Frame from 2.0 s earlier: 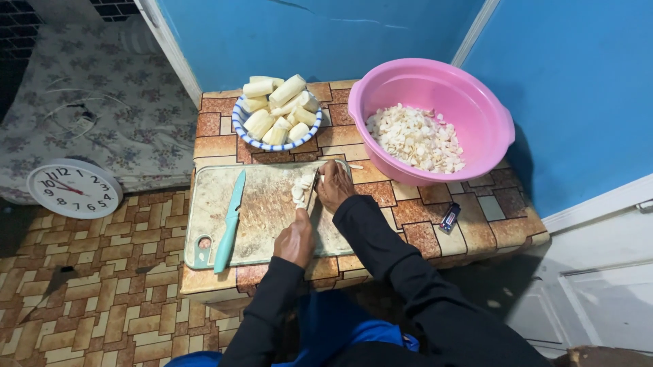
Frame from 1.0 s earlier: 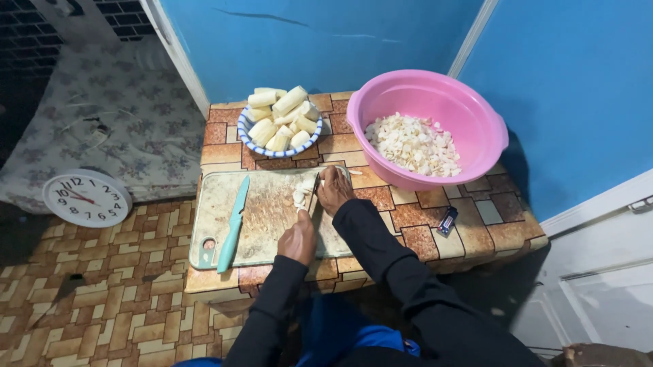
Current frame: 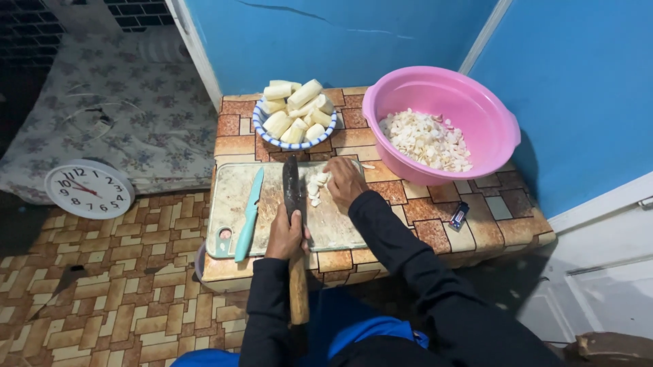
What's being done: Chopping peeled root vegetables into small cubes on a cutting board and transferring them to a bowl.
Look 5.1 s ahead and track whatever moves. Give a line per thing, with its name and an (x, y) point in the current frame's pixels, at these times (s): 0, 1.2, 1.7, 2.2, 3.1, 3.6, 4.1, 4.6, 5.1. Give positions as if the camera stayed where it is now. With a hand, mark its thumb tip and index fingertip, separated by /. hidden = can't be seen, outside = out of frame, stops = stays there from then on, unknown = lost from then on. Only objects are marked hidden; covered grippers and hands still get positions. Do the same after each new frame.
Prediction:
handful of white vegetable slices: (317, 186) (316, 192) (369, 134) (439, 123) hidden hidden hidden hidden hidden
few small white vegetable slices: hidden hidden (325, 194) (325, 194) (323, 200) (342, 181) (433, 128) hidden hidden
right hand: (333, 179)/(325, 172) (312, 199)/(310, 192) (360, 136)/(363, 125) (438, 121)/(437, 114) (320, 205)/(319, 202) (336, 185)/(334, 180) (429, 136)/(427, 125) (433, 120)/(439, 106) (340, 182)/(338, 172)

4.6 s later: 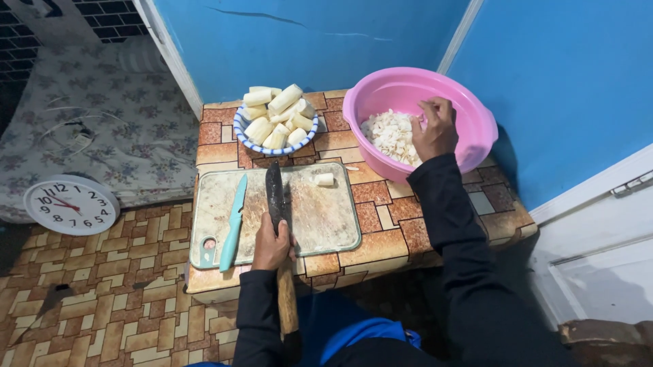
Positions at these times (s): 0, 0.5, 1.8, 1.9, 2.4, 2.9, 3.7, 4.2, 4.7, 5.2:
large dark knife with wooden handle: (276, 202) (270, 203) (304, 206) (305, 206) (303, 198) (304, 188) (303, 191) stops
left hand: (285, 223)/(284, 226) (280, 221)/(281, 226) (303, 244)/(303, 238) (302, 244)/(301, 238) (306, 229)/(301, 224) (307, 213)/(299, 201) (308, 214)/(300, 207) (306, 217)/(300, 212) (300, 227)/(299, 224) (304, 224)/(301, 220)
right hand: (413, 121)/(418, 106) (325, 186)/(322, 177) (306, 184)/(307, 178) stops

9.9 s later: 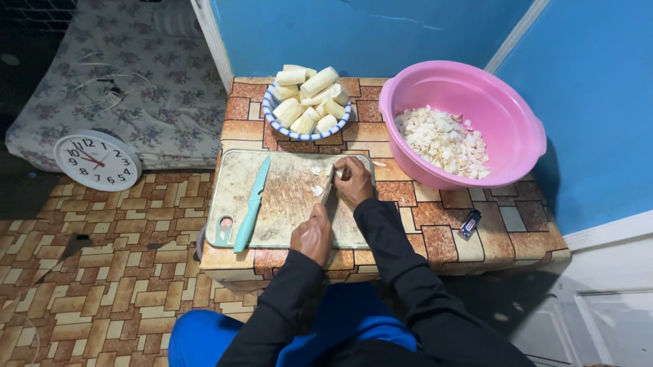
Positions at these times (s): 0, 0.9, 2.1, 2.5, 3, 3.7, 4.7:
left hand: (321, 223)/(319, 221) (326, 206)/(323, 203) (315, 214)/(315, 211) (319, 218)/(318, 215) (320, 206)/(318, 205) (319, 214)/(318, 211) (323, 206)/(319, 206)

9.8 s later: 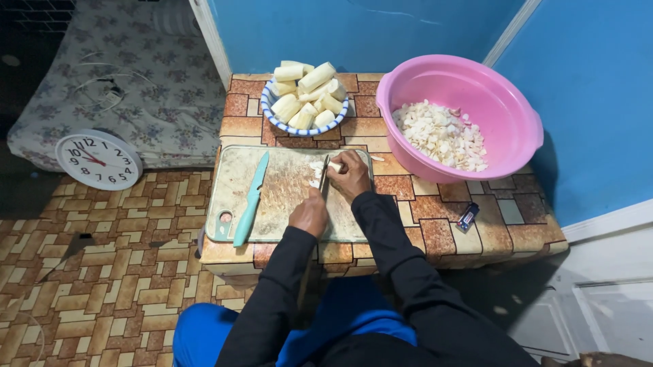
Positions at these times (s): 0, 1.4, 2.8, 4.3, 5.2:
large dark knife with wooden handle: (322, 179) (321, 179) (324, 183) (308, 196) (289, 179)
left hand: (318, 206)/(318, 204) (316, 202)/(315, 203) (319, 213)/(320, 211) (319, 214)/(314, 215) (297, 198)/(299, 199)
right hand: (329, 169)/(334, 162) (329, 170)/(334, 162) (331, 168)/(336, 162) (343, 168)/(339, 160) (314, 179)/(309, 161)

